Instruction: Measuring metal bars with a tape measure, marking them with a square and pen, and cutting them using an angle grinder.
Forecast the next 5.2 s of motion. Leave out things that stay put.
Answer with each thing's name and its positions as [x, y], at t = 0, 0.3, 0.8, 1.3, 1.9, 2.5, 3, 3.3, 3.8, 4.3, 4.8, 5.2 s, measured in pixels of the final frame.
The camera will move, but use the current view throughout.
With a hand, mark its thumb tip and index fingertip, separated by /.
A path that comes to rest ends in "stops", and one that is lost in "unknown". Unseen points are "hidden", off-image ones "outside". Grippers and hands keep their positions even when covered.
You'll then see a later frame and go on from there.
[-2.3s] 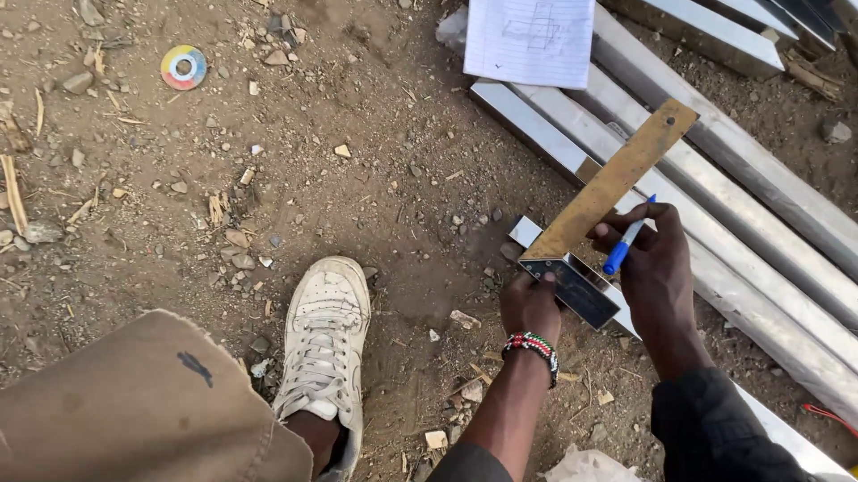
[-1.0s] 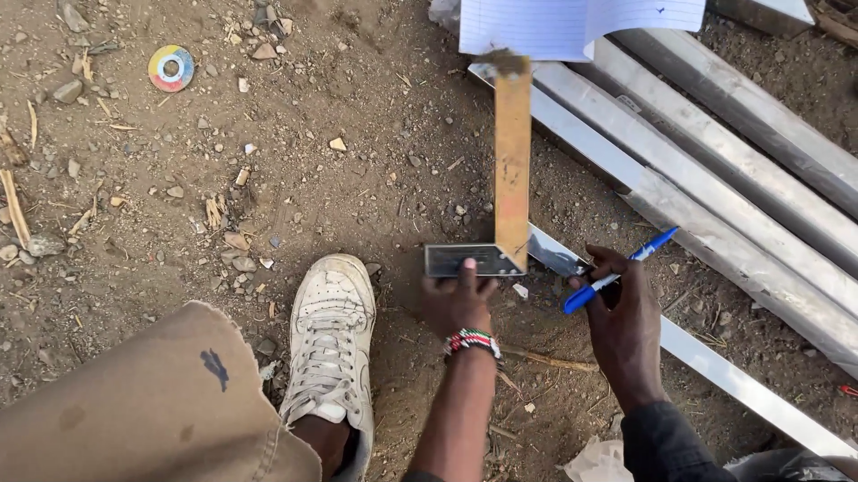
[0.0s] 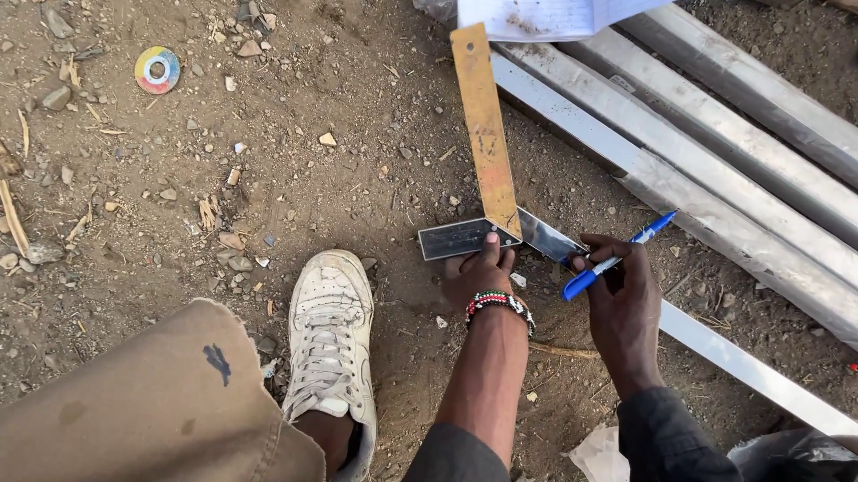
try square with brass blade and black handle: [492, 167] [494, 165] [499, 167] [576, 219] [575, 247] [541, 267] [540, 277] [552, 273] [542, 277] [539, 278] stops
blue ballpoint pen: [618, 256] [619, 256] [660, 259] [838, 344] [650, 241] [667, 284] [661, 293] [666, 302] [667, 299] [678, 284] [646, 262] [607, 257]
shiny square metal bar: [697, 337] [701, 337] [687, 327] [687, 327] [687, 327] [687, 327] [653, 305] [659, 316] [665, 318] [700, 337] stops
left hand: [488, 232]/[472, 248] [486, 235]/[471, 251] [510, 237]/[477, 236] [518, 190]/[528, 198] [568, 169]/[578, 157] [555, 219]/[561, 194] [551, 221]/[555, 199] [554, 215]/[553, 191] [553, 222]/[557, 197] stops
right hand: [582, 258]/[595, 258] [584, 260]/[595, 258] [625, 254]/[644, 250] outside/[813, 273] [598, 259]/[627, 243] [596, 300]/[639, 285] [629, 314]/[640, 279] [637, 327]/[645, 309] [623, 314]/[649, 290] [662, 271]/[646, 248] [633, 240]/[612, 247] [576, 243]/[597, 243]

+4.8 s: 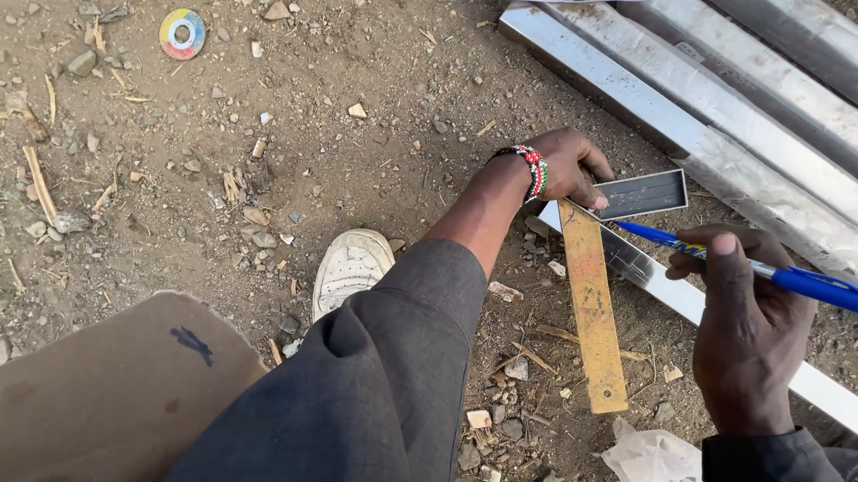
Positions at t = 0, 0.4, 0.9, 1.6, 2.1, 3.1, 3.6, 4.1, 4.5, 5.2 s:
try square with brass blade and black handle: [587, 270] [587, 273] [585, 274] [585, 276] [581, 273] [512, 203] stops
blue ballpoint pen: [735, 260] [685, 252] [623, 247] [617, 245] [610, 278] outside outside outside outside [832, 215]
left hand: [604, 209]/[610, 181] [604, 210]/[609, 180] [602, 208]/[608, 183] [600, 209]/[609, 183] [603, 213]/[610, 182] [826, 276]/[777, 289] outside outside outside [837, 247]/[808, 222]
right hand: [722, 233]/[689, 240] [647, 234]/[671, 235] [591, 238]/[585, 220] [586, 233]/[579, 220] [582, 262]/[571, 260] outside outside outside outside outside

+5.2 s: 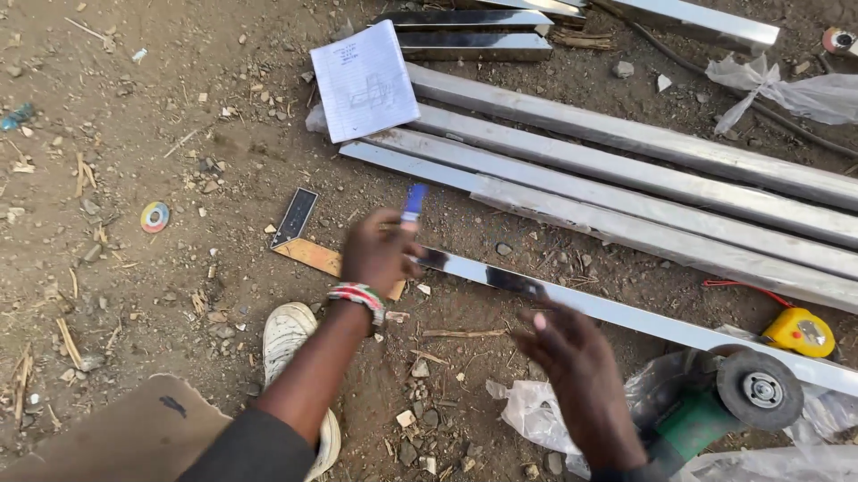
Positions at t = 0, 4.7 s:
shiny square metal bar: [630, 317] [436, 362]
green angle grinder: [700, 420] [350, 245]
left hand: [413, 226]/[413, 219] [414, 365]/[408, 349]
right hand: [542, 319]/[535, 301] [332, 254]/[317, 208]

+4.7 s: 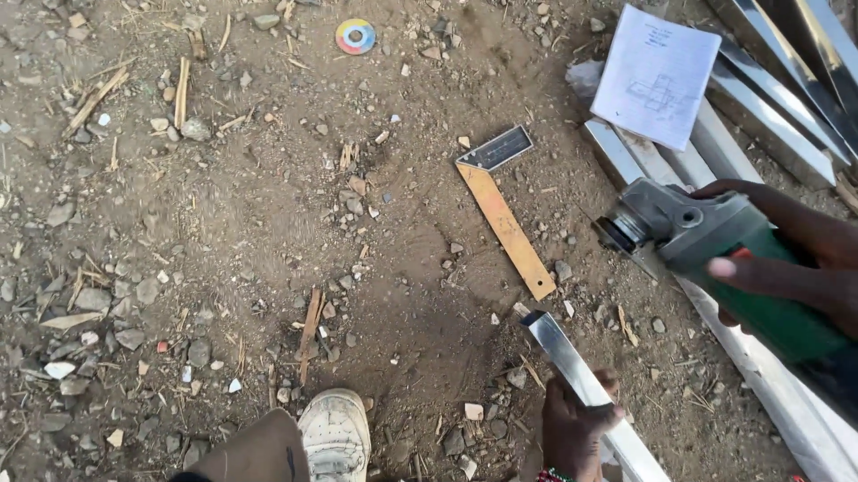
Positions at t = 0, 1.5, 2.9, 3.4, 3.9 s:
shiny square metal bar: [595, 400] [617, 337] [609, 338] stops
green angle grinder: [751, 274] [719, 234] [642, 235] [639, 235] [633, 239]
left hand: [622, 406]/[591, 373] [582, 290]/[564, 256] [590, 318]/[566, 286] stops
right hand: [707, 264]/[694, 196] [668, 251]/[662, 182] [611, 259]/[600, 186] stops

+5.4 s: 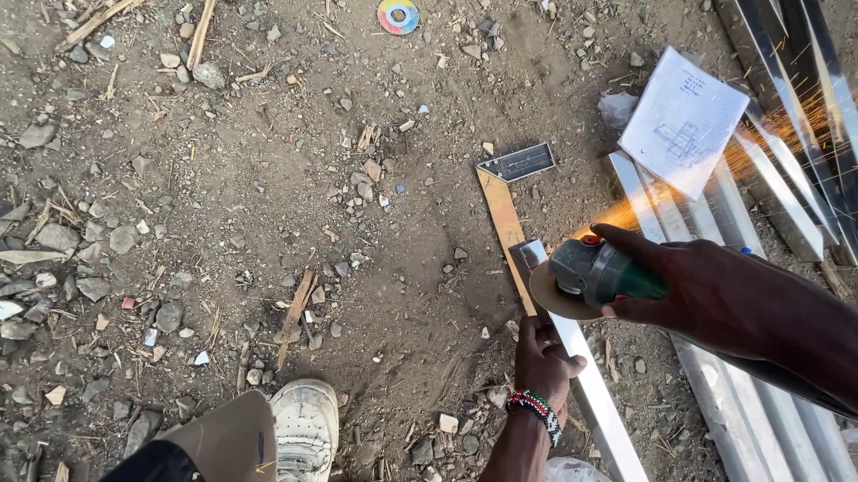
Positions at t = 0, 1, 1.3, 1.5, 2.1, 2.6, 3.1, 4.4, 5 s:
shiny square metal bar: [586, 371] [587, 366] [585, 365] [582, 367] [582, 367] [580, 369] [554, 361] [557, 364] [559, 368]
green angle grinder: [630, 281] [633, 281] [625, 284] [624, 286] [621, 288] [635, 304] [717, 305] [674, 287] [663, 280]
left hand: [580, 366]/[557, 322] [582, 367]/[559, 328] [581, 368]/[556, 327] [579, 367]/[556, 326] [579, 369]/[556, 329] [588, 371]/[555, 335] [589, 373]/[547, 349] [596, 381]/[550, 355] [597, 382]/[550, 355]
right hand: [607, 306]/[589, 240] [606, 309]/[595, 230] [604, 311]/[591, 234] [602, 311]/[586, 232] [600, 315]/[581, 236] [606, 331]/[587, 247] [659, 260]/[630, 218] [611, 260]/[577, 225] [608, 260]/[573, 229]

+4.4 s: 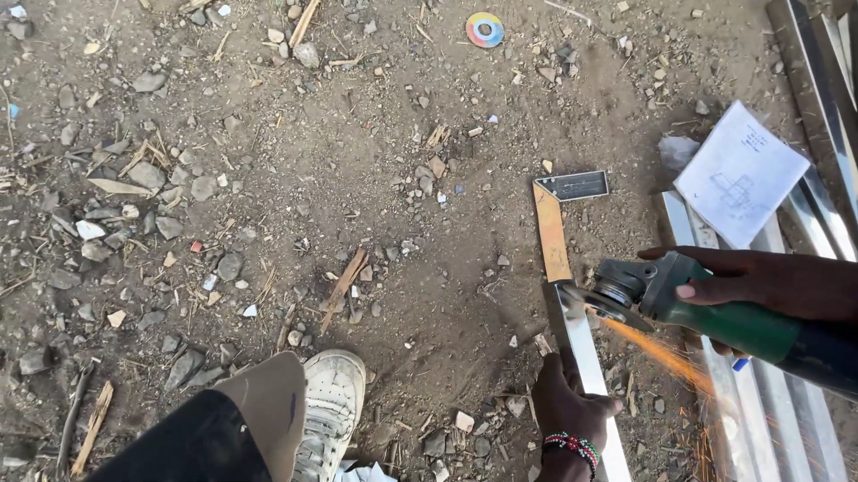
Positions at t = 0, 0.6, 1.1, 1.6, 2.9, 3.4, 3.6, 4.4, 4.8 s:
shiny square metal bar: [589, 382] [590, 385] [595, 389] [592, 389] [592, 392] [590, 391] [595, 393] [590, 414] [577, 408]
green angle grinder: [731, 321] [719, 313] [738, 326] [730, 323] [722, 322] [719, 320] [714, 321] [816, 398] [711, 326]
left hand: [626, 403]/[583, 371] [628, 405]/[582, 371] [630, 405]/[586, 372] [626, 405]/[583, 370] [626, 411]/[582, 373] [624, 413]/[582, 380] [629, 414]/[588, 382] [586, 387]/[599, 382] [608, 406]/[562, 399]
right hand: [673, 285]/[638, 249] [669, 285]/[632, 252] [675, 288]/[642, 257] [679, 294]/[642, 258] [669, 299]/[637, 275] [665, 290]/[638, 270] [669, 287]/[642, 277] [792, 364]/[768, 310] [689, 358]/[677, 266]

